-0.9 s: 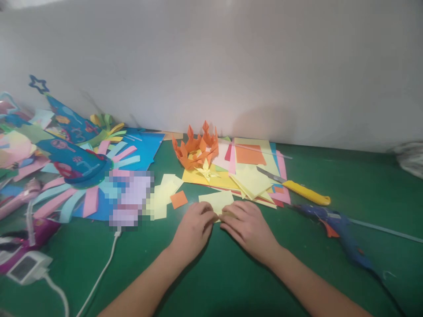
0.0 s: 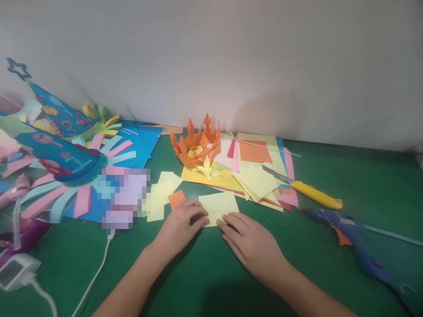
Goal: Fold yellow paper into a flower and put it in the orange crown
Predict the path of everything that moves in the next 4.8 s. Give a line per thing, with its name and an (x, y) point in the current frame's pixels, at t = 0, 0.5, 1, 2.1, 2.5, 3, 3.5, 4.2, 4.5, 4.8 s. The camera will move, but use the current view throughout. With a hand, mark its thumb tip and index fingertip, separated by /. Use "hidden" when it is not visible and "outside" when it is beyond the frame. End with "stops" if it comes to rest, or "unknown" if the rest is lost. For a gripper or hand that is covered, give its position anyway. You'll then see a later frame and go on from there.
left hand: (206, 217)/(209, 220) (201, 214)/(208, 216) (207, 221)/(206, 215) (206, 217)/(208, 218) (206, 218)/(214, 226) (223, 244)/(226, 225) (231, 250)/(228, 224) stops
right hand: (225, 234)/(216, 224) (223, 237)/(214, 224) (224, 237)/(214, 223) (222, 234)/(214, 222) (233, 227)/(224, 221) (235, 227)/(228, 218) (233, 228)/(222, 218) (233, 221)/(218, 208) stops

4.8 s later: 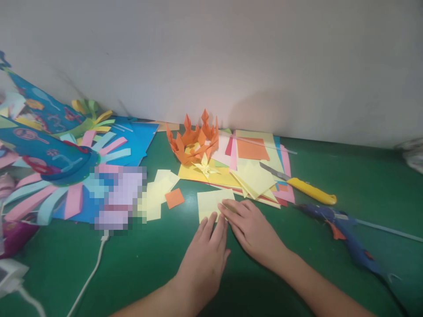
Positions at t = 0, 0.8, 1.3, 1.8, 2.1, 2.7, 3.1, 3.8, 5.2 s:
pale yellow paper sheet: (215, 206) (218, 206) (218, 206) (218, 205) (218, 206) (217, 208) (217, 211) (222, 224) (222, 228)
left hand: (230, 246)/(229, 222) (229, 245)/(228, 223) (228, 246)/(227, 223) (228, 245)/(226, 224) (226, 246)/(224, 226) (204, 221)/(199, 231) (206, 211)/(209, 201) (208, 218)/(217, 221) (216, 228)/(220, 231)
right hand: (231, 219)/(216, 206) (233, 226)/(226, 226) (235, 228)/(228, 225) (239, 227)/(230, 221) (237, 230)/(224, 222) (234, 223)/(227, 224) (232, 223)/(227, 222) (229, 224)/(222, 201) (233, 220)/(228, 218)

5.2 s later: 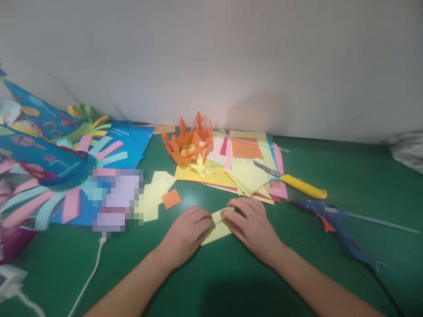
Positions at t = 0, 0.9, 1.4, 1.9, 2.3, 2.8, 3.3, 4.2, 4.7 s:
left hand: (211, 226)/(215, 229) (210, 227)/(212, 233) (210, 229)/(212, 237) (210, 231)/(211, 239) (210, 232)/(213, 240) (208, 235)/(215, 236) (204, 235)/(216, 230) (207, 232)/(204, 232) (210, 231)/(207, 223)
right hand: (228, 217)/(224, 216) (224, 224)/(219, 222) (224, 227)/(219, 224) (225, 227)/(218, 224) (225, 227)/(218, 224) (230, 226)/(218, 226) (234, 222)/(219, 215) (231, 225)/(219, 216) (223, 224)/(215, 215)

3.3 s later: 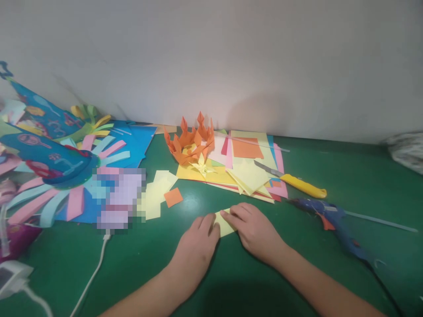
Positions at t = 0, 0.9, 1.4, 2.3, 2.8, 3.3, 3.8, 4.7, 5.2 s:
pale yellow paper sheet: (221, 224) (220, 224) (216, 226) (217, 221) (219, 217) (216, 215) (218, 216) (218, 221) (215, 216)
left hand: (206, 233)/(218, 228) (209, 230)/(206, 230) (212, 229)/(209, 221) (214, 216)/(215, 214) (216, 212)/(213, 214) (213, 211)/(210, 210) (214, 216)/(214, 217) (214, 223)/(215, 226) (206, 215)/(206, 218)
right hand: (236, 220)/(221, 214) (232, 223)/(220, 215) (225, 222)/(216, 213) (226, 233)/(218, 215) (230, 220)/(221, 208) (219, 216)/(220, 223) (224, 215)/(222, 219) (224, 221)/(223, 224) (235, 210)/(237, 214)

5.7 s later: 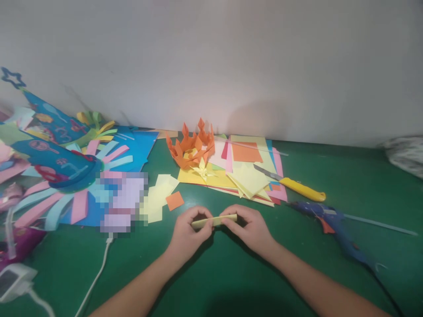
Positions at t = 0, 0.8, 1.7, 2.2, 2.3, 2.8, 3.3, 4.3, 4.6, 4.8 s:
left hand: (211, 221)/(211, 222) (204, 207)/(200, 213) (216, 217)/(215, 205) (215, 215)/(214, 209) (215, 216)/(213, 209) (215, 218)/(215, 219) (214, 219)/(212, 224) (217, 219)/(207, 222) (214, 214)/(206, 217) (213, 215)/(210, 218)
right hand: (222, 219)/(221, 217) (233, 209)/(232, 211) (227, 221)/(216, 222) (223, 221)/(215, 220) (223, 220)/(217, 222) (219, 221)/(225, 223) (220, 222)/(222, 215) (222, 219)/(233, 233) stops

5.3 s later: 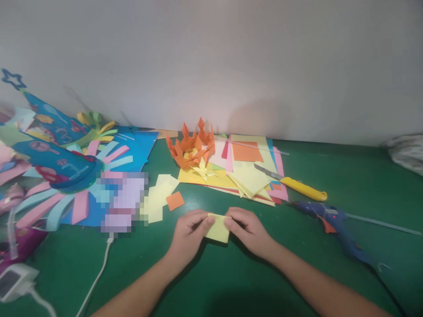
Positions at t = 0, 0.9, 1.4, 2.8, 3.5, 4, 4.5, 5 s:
pale yellow paper sheet: (218, 227) (220, 234) (218, 224) (215, 220) (216, 216) (217, 222) stops
left hand: (213, 217)/(216, 227) (214, 220)/(215, 236) (211, 216)/(215, 222) (213, 226)/(208, 205) (205, 219)/(214, 221) (212, 226)/(212, 225) (209, 220)/(208, 226) (211, 222)/(209, 226)
right hand: (224, 218)/(232, 233) (225, 218)/(244, 235) (224, 221)/(236, 239) (228, 218)/(225, 222) (230, 215)/(223, 218) (222, 229)/(219, 230) (223, 224)/(222, 228) (224, 220)/(224, 225)

